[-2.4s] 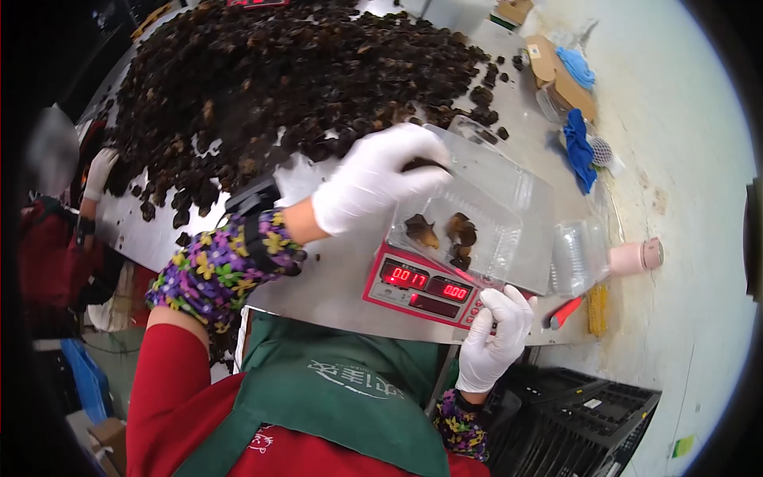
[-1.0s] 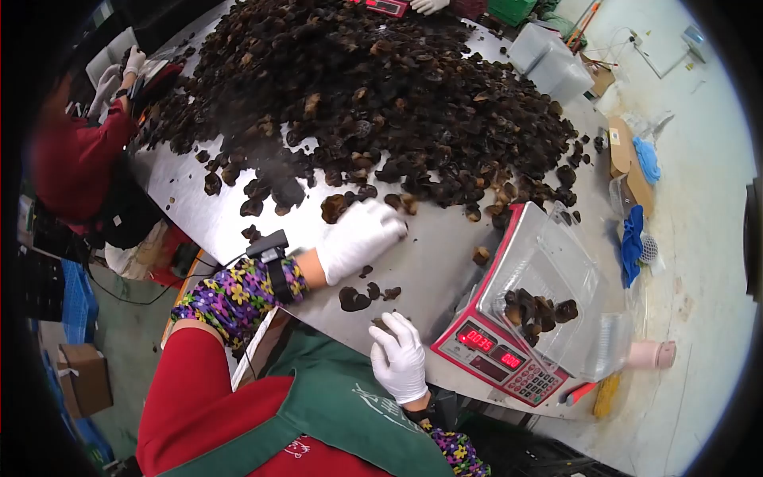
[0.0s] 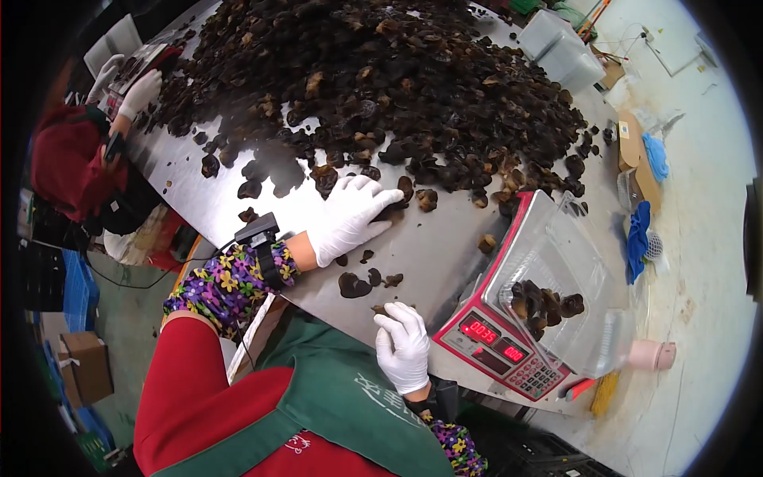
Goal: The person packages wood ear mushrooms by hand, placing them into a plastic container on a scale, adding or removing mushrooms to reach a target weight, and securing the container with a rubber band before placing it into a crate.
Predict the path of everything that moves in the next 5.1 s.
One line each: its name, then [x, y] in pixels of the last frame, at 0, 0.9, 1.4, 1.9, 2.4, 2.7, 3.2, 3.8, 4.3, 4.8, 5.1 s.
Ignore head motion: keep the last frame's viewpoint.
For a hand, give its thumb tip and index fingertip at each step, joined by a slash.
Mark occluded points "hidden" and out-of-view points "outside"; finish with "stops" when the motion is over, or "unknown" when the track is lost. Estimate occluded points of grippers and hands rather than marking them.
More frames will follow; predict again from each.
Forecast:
large curled wood ear mushroom: [323, 179] [323, 179] [323, 179] [323, 179] [323, 179] [323, 179] [323, 179] [323, 179] [338, 194] [345, 201] [505, 258]
ruffled brown wood ear mushroom: [391, 207] [360, 195] [349, 185] [373, 227] [346, 215] [346, 215] [351, 214] [347, 215] [346, 209] hidden hidden
dark brown wood ear mushroom: hidden [347, 221] [347, 221] [347, 221] [535, 324] [564, 296] stops
left hand: [386, 228]/[398, 191] [353, 208]/[375, 174] [335, 211]/[354, 162] [339, 249]/[370, 208] [309, 244]/[329, 218] [354, 273]/[368, 252] [341, 239]/[338, 236] [333, 226]/[339, 207] [362, 225]/[353, 179] [358, 196]/[356, 197] [524, 258]/[530, 256]

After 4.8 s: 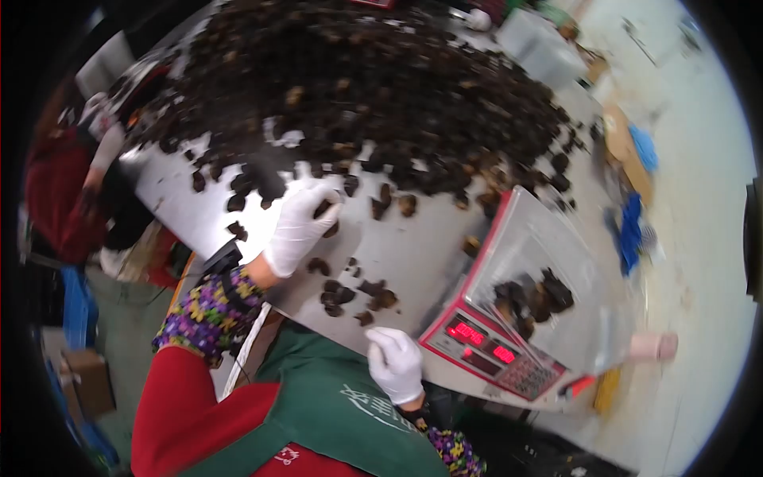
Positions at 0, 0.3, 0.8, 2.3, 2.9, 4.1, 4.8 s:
round brown wood ear mushroom: [408, 205] [408, 205] [408, 205] [408, 205] [408, 205] [409, 205] [387, 186]
large curled wood ear mushroom: [323, 209] [470, 251] [521, 261] stops
left hand: [337, 204]/[335, 205] [500, 253]/[506, 250] [447, 257]/[459, 240] [349, 284]/[355, 258] [360, 213]/[368, 203] [402, 226]/[410, 214] [378, 180]/[384, 183]
right hand: [373, 343]/[370, 332] [374, 345]/[375, 335] [375, 347]/[373, 338] [540, 340]/[546, 320] [376, 348]/[373, 335] stops

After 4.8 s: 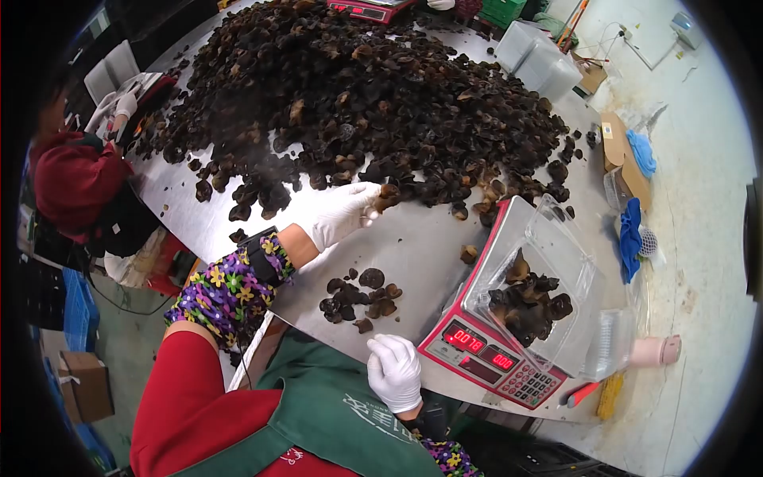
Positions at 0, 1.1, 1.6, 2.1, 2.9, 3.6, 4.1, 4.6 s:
round brown wood ear mushroom: [386, 197] [423, 240] [372, 267] [371, 282] hidden hidden hidden hidden
bunch of small mushroom scraps: [360, 297] [360, 297] [360, 297] [360, 297] [378, 313] hidden hidden hidden
left hand: [377, 191]/[382, 194] [414, 230]/[424, 233] [364, 258]/[377, 245] [351, 284]/[353, 256] [379, 325]/[383, 311] [197, 280]/[185, 270] [187, 245]/[184, 236] [246, 179]/[244, 172]
right hand: [375, 354]/[371, 342] [374, 357]/[373, 345] [366, 327]/[365, 312] [367, 300]/[368, 299] [387, 360]/[391, 341] [364, 342]/[368, 314] [331, 300]/[326, 279] [328, 324]/[318, 303]

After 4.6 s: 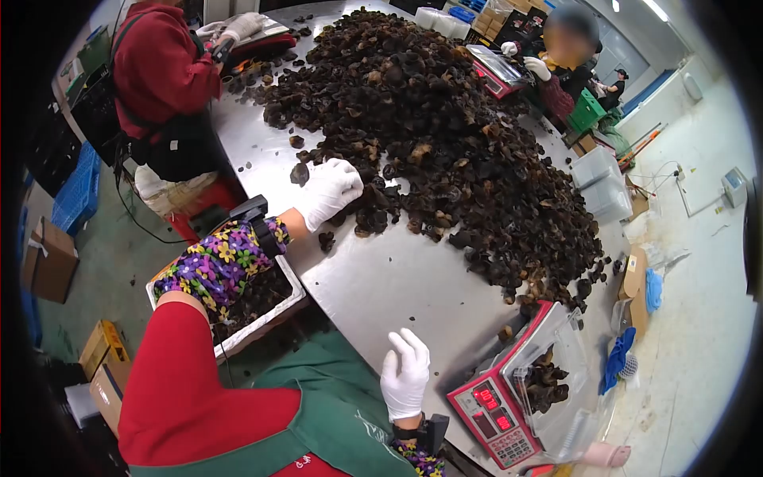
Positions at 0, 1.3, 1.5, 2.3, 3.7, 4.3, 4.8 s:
handful of dark wood ear mushrooms: [354, 200] [418, 168] [424, 163] [439, 233] [411, 243] hidden hidden
cluster of wood ear mushrooms: hidden hidden hidden hidden hidden [467, 264] [441, 300]
left hand: [358, 191]/[359, 184] [435, 155]/[431, 143] [436, 154]/[438, 142] [445, 230]/[455, 217] [335, 239]/[342, 202] [460, 264]/[467, 255] [479, 210]/[477, 206]
right hand: [390, 353]/[393, 334] [404, 368]/[405, 355] [404, 367]/[406, 355] [403, 369]/[405, 356] stops

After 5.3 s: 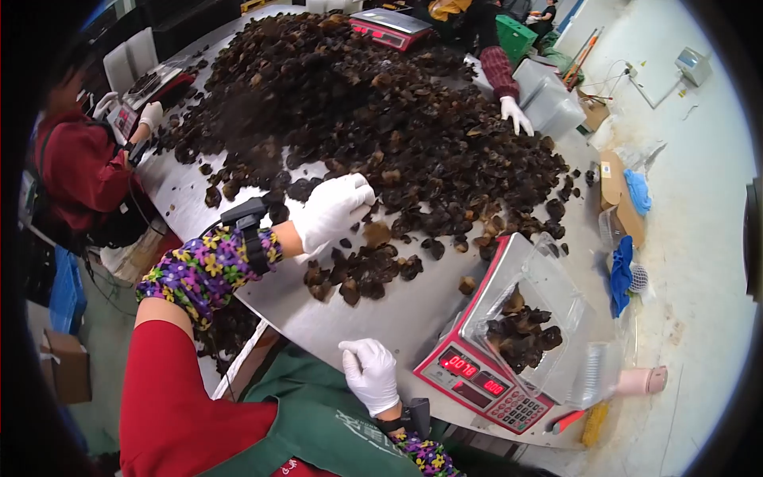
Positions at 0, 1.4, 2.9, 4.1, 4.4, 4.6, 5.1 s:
small black mushroom piece: hidden hidden hidden hidden [304, 261] [303, 289] hidden
left hand: [365, 208]/[366, 205] [319, 290]/[327, 259] [205, 293]/[203, 284] [310, 287]/[316, 262] [316, 321]/[319, 291] [316, 292]/[312, 257] [242, 293]/[234, 294]

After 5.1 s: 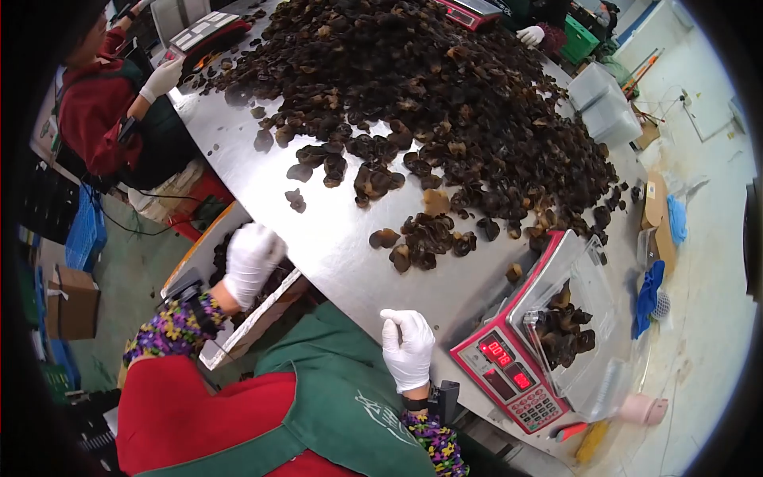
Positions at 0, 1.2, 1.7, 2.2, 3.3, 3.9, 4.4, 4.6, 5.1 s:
cluster of wood ear mushrooms: [426, 240] [426, 240] [426, 240] [426, 240] [426, 240] [426, 240] [431, 263] [424, 283] [396, 280]
flat tan wood ear mushroom: [436, 202] [442, 201] [428, 196] [413, 191] hidden hidden hidden hidden hidden
left hand: [282, 244]/[274, 244] [431, 202]/[441, 197] [462, 219]/[472, 213] [410, 202]/[416, 196] [447, 240]/[454, 227] [321, 250]/[327, 226] [435, 257]/[438, 237] [408, 286]/[422, 251] [426, 251]/[443, 225]
right hand: [387, 320]/[386, 314] [387, 319]/[388, 312] [387, 320]/[388, 314] [388, 321]/[388, 315] [388, 320]/[388, 315] [387, 319]/[387, 315] [389, 325]/[394, 312] [407, 300]/[459, 275] [390, 298]/[426, 269]

